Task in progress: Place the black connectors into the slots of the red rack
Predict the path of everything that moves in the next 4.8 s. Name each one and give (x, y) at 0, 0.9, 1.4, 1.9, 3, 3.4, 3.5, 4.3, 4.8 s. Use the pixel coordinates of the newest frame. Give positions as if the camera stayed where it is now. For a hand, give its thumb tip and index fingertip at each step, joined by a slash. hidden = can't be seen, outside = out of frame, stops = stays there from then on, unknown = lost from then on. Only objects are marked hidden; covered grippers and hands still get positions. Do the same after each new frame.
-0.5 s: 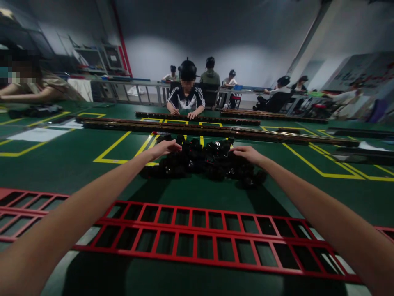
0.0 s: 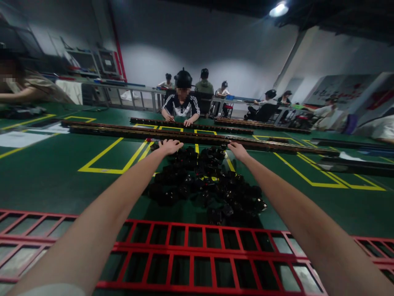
pile of black connectors: (203, 181) (190, 183) (178, 175) stops
long red slotted rack: (203, 238) (203, 238) (203, 238) (188, 233) (175, 208) (186, 198) (189, 198) (179, 192) (182, 193)
long red slotted rack: (203, 271) (203, 271) (203, 271) (183, 264) (174, 231) (187, 218) (190, 216) (176, 210) (178, 213)
left hand: (185, 144)/(182, 143) (158, 164)/(163, 160) (143, 237)/(155, 208) (153, 247)/(155, 242) (108, 224)/(114, 223) (134, 213)/(135, 214) (139, 210)/(139, 212) (122, 184)/(130, 179) (105, 178)/(100, 185)
right hand: (228, 145)/(227, 145) (213, 177)/(208, 171) (225, 248)/(217, 229) (222, 245)/(216, 235) (237, 216)/(232, 216) (247, 204)/(241, 205) (250, 205)/(242, 205) (221, 182)/(218, 182) (138, 199)/(144, 195)

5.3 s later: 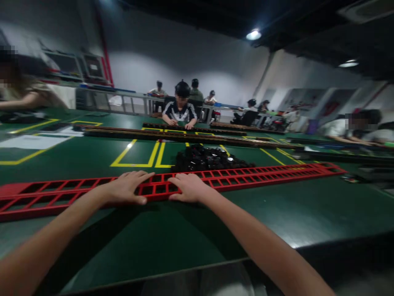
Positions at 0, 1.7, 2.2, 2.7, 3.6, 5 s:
long red slotted rack: (208, 174) (216, 172) stops
long red slotted rack: (211, 184) (218, 182) stops
left hand: (148, 198)/(154, 174) (59, 157)/(67, 166) (70, 162)/(77, 167) (134, 171)/(135, 169) (168, 164)/(166, 163) (166, 176)/(173, 167)
right hand: (171, 198)/(170, 182) (194, 171)/(200, 180) (192, 172)/(197, 181) (193, 171)/(197, 170) (193, 170)/(193, 171) (192, 172)/(193, 174)

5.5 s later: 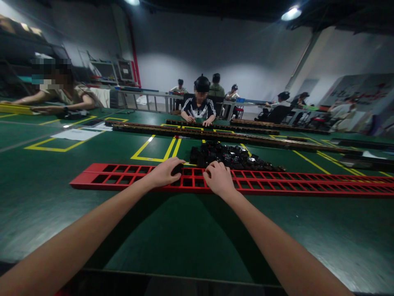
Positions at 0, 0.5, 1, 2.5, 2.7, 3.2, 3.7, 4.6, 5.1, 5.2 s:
small black connector: (177, 169) (160, 147) (169, 167) (170, 169) (172, 168) (174, 169) (174, 171) hidden hidden hidden
left hand: (180, 173)/(187, 163) (165, 154)/(164, 145) (167, 174)/(176, 161) (172, 168)/(171, 167) (176, 170)/(173, 168) (179, 172)/(175, 170) (180, 175)/(175, 171) (182, 177)/(176, 169) (179, 175)/(173, 170) (179, 175)/(176, 169)
right hand: (205, 171)/(206, 173) (205, 172)/(206, 173) (205, 172)/(206, 173) (204, 171)/(205, 173) (205, 171)/(206, 173) (204, 171)/(205, 173) (205, 172)/(205, 174) (192, 158)/(189, 158) (191, 159)/(187, 147) (190, 163)/(186, 153)

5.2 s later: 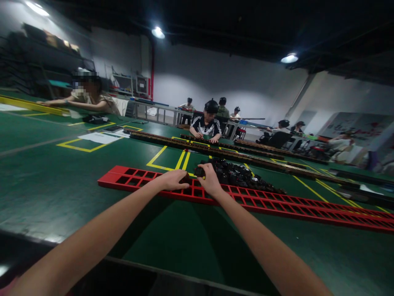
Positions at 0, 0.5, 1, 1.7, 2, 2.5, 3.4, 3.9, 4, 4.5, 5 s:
small black connector: (199, 172) (193, 175) (190, 178) (188, 177) (188, 176) (188, 179) (189, 179) (188, 178) (188, 179) stops
left hand: (189, 185)/(186, 180) (185, 178)/(187, 179) (183, 174)/(186, 175) (190, 182)/(195, 173) (188, 179)/(194, 171) (190, 183)/(195, 178) (189, 180)/(192, 180) (187, 182)/(193, 175) (188, 183)/(194, 173) (188, 183)/(194, 175) (192, 185)/(194, 179)
right hand: (200, 175)/(197, 166) (195, 182)/(193, 173) (198, 181)/(194, 177) (192, 184)/(192, 183) (197, 181)/(195, 179) (195, 182)/(195, 184) (195, 183)/(195, 184) (195, 183)/(193, 173) (194, 184)/(191, 177) (194, 183)/(190, 183) (198, 182)/(199, 179)

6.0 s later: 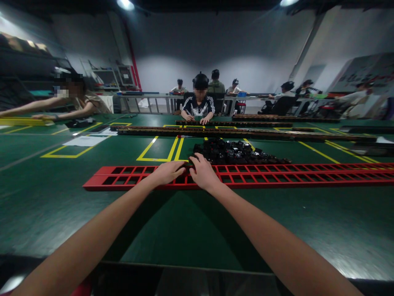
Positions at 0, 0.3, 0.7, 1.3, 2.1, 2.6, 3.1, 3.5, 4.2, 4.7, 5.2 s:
small black connector: (191, 163) (188, 164) (188, 163) (187, 164) (188, 167) stops
left hand: (185, 169)/(187, 166) (184, 169)/(187, 165) (185, 169)/(187, 156) (183, 170)/(187, 160) (182, 169)/(185, 165) (183, 173)/(187, 170) (183, 172)/(188, 165) (182, 172)/(190, 165) (182, 172)/(191, 165) (183, 172)/(191, 169) (185, 172)/(188, 168)
right hand: (192, 168)/(189, 157) (191, 169)/(186, 159) (192, 168)/(187, 164) (192, 166)/(188, 162) (195, 166)/(189, 161) (192, 168)/(190, 166) (196, 172)/(191, 171) stops

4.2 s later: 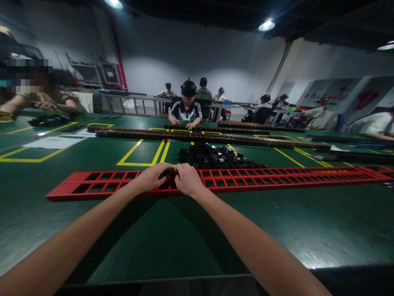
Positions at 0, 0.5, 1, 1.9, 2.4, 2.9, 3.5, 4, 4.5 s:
left hand: (166, 177)/(175, 170) (167, 177)/(175, 174) (169, 176)/(172, 172) (170, 174)/(170, 171) (170, 174)/(168, 172) (165, 175)/(166, 172) (170, 179)/(170, 168) (171, 180)/(180, 167) (171, 180)/(182, 170)
right hand: (177, 175)/(174, 173) (175, 175)/(175, 176) (175, 175)/(175, 176) (175, 171)/(180, 169) (177, 170)/(184, 169) (185, 168)/(180, 162) (187, 162)/(182, 160) stops

